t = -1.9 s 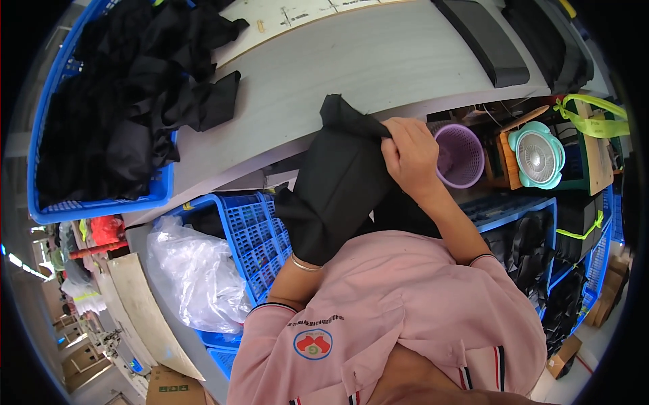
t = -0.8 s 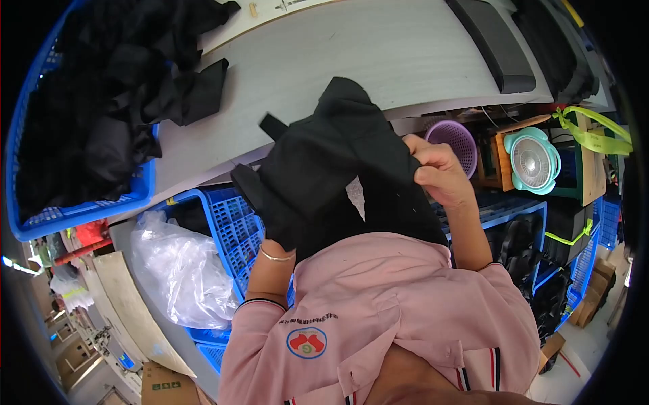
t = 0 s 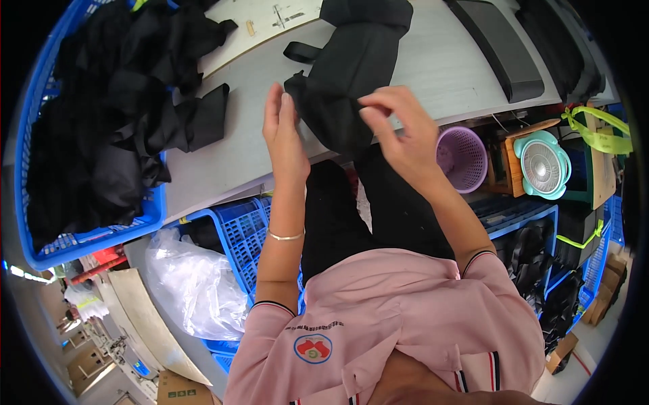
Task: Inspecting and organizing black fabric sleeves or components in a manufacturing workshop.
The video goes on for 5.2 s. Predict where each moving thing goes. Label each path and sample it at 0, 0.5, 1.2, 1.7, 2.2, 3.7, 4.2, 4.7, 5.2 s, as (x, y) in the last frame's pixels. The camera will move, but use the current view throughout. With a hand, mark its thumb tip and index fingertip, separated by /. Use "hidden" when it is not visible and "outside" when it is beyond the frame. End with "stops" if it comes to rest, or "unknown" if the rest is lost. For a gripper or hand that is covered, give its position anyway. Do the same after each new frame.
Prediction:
black fabric sleeve with loop: (353, 69) (379, 55) (356, 55) (360, 55) (368, 66) (371, 70) (371, 70) (367, 59) (437, 106)
flat black insert panel: (499, 49) (499, 49) (499, 49) (499, 49) (499, 49) (447, 189) (433, 173) (417, 167) (424, 171)
left hand: (288, 96)/(287, 84) (371, 97)/(374, 88) (376, 121)/(363, 114) (307, 90)/(293, 82) (332, 110)/(326, 98) (441, 192)/(478, 184) (454, 202)/(457, 187) (352, 114)/(346, 85) (434, 194)/(462, 185)
right hand: (367, 114)/(371, 102) (373, 111)/(377, 100) (371, 115)/(373, 98) (414, 83)/(424, 82) (416, 108)/(416, 85) (461, 244)/(458, 246) (453, 227)/(457, 207) (439, 192)/(443, 165) (421, 144)/(428, 120)

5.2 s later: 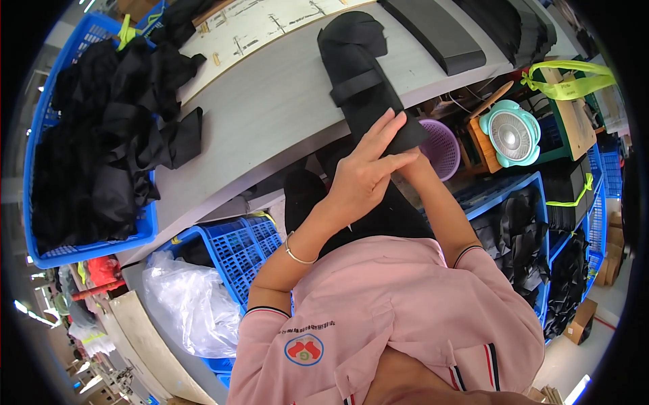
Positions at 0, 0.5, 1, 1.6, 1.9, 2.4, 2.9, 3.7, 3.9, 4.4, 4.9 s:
black fabric sleeve with loop: (363, 86) (372, 98) (359, 103) (360, 104) (357, 105) (354, 88) (346, 88) (322, 93) (329, 101) (345, 157) (346, 169)
left hand: (384, 166)/(406, 150) (369, 159)/(350, 113) (353, 168)/(360, 121) (356, 175)/(352, 127) (351, 174)/(346, 125) (325, 159)/(316, 135) (339, 159)/(347, 155) (323, 166)/(314, 164) (300, 166)/(295, 158) (314, 167)/(313, 155) (319, 166)/(320, 152)
right hand: (369, 129)/(368, 105) (392, 96)/(379, 90) (389, 110)/(369, 103) (383, 106)/(363, 99) (379, 107)/(360, 102) (352, 109)/(352, 91) (336, 141)/(331, 126) (325, 155)/(326, 145) (334, 171)/(334, 163) (379, 147)/(377, 152) (358, 156)/(355, 151)

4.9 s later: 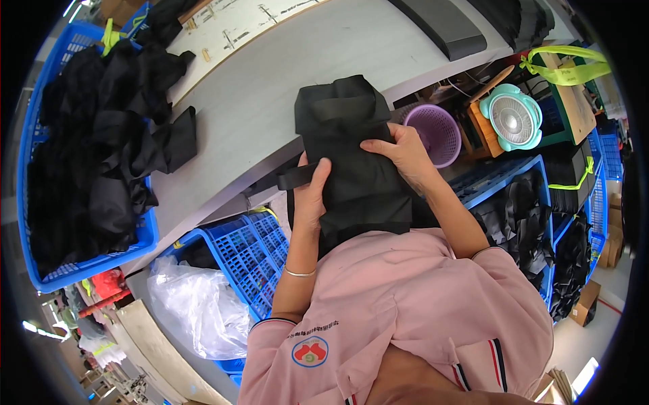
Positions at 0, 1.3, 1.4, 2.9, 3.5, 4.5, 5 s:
black fabric sleeve with loop: (352, 162) (380, 164) (380, 166) (352, 155) (505, 225) hidden hidden
left hand: (322, 159)/(321, 144) (354, 158)/(355, 153) (354, 160)/(356, 152) (322, 151)/(326, 142) (343, 398)/outside outside (211, 137)/(190, 129)
right hand: (363, 147)/(359, 142) (420, 144)/(414, 149) (418, 145)/(412, 149) (401, 155)/(394, 136) (514, 239)/(517, 231) (433, 130)/(432, 113) (362, 92)/(355, 78)

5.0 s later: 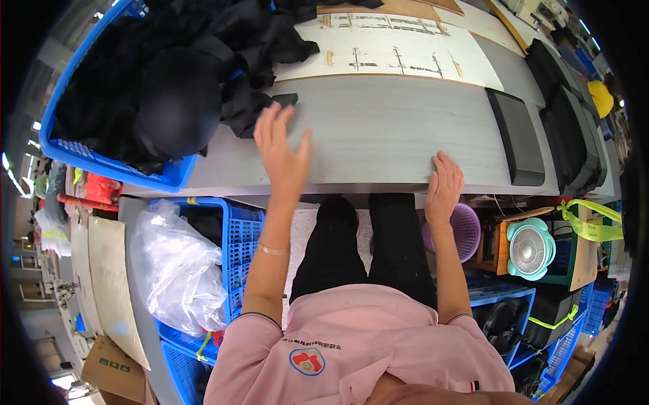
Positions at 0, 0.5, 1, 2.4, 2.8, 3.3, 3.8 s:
black fabric sleeve with loop: (256, 111) (294, 122) (430, 193) (426, 244) (459, 218) (426, 196) (396, 208)
left hand: (305, 134)/(295, 115) (317, 155)/(316, 154) (411, 211)/(414, 210) (404, 191)/(407, 184) (432, 253)/(426, 218) (388, 171)/(397, 169) (375, 160)/(373, 163)
right hand: (436, 173)/(438, 158) (402, 197)/(401, 185) (400, 236)/(405, 223) (403, 231)/(412, 206) (432, 193)/(439, 188) (416, 194)/(412, 184) (420, 229)/(437, 203)

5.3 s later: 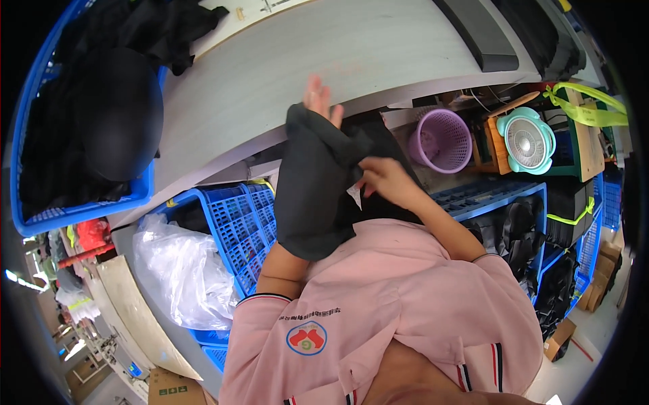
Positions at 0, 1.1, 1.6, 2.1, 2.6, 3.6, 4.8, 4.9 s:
black fabric sleeve with loop: (316, 182) (316, 180) (337, 166) (333, 141) (318, 70) (350, 45) (332, 37) (338, 32)
left hand: (313, 81)/(320, 72) (307, 126)/(316, 111) (310, 171)/(332, 153) (301, 150)/(323, 131) (279, 117)/(294, 98) (329, 51)/(344, 45) (306, 78)/(297, 48) (315, 75)/(301, 38)
right hand: (359, 179)/(356, 177) (381, 153)/(383, 164) (390, 119)/(378, 88) (385, 114)/(384, 85) (392, 61)/(396, 54) (390, 68)/(391, 57) (396, 64)/(400, 37) (412, 55)/(419, 33)

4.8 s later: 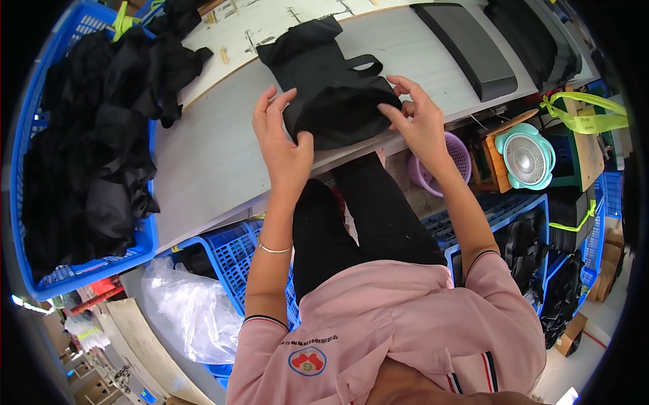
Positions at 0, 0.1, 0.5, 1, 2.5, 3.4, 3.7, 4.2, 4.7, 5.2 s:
black fabric sleeve with loop: (322, 83) (329, 82) (329, 85) (329, 85) (329, 85) (329, 68) (294, 76) (345, 114) (387, 100) (395, 114)
flat black insert panel: (467, 49) (467, 49) (467, 49) (469, 48) (429, 193) (391, 179) (375, 158) (384, 183) (392, 210) (402, 206)
left hand: (298, 131)/(286, 100) (308, 129)/(289, 91) (312, 159)/(280, 134) (365, 190)/(353, 163) (435, 198)/(448, 178) (325, 126)/(332, 101) (347, 153)/(362, 133) (369, 194)/(391, 186) (380, 186)/(344, 145) (376, 182)/(385, 152)
right hand: (392, 106)/(395, 75) (408, 95)/(415, 69) (470, 61)/(475, 56) (466, 60)/(474, 58) (449, 232)/(445, 231) (409, 195)/(411, 159) (399, 176)/(384, 142) (380, 174)/(374, 153) (403, 129)/(392, 109) (412, 136)/(399, 116)

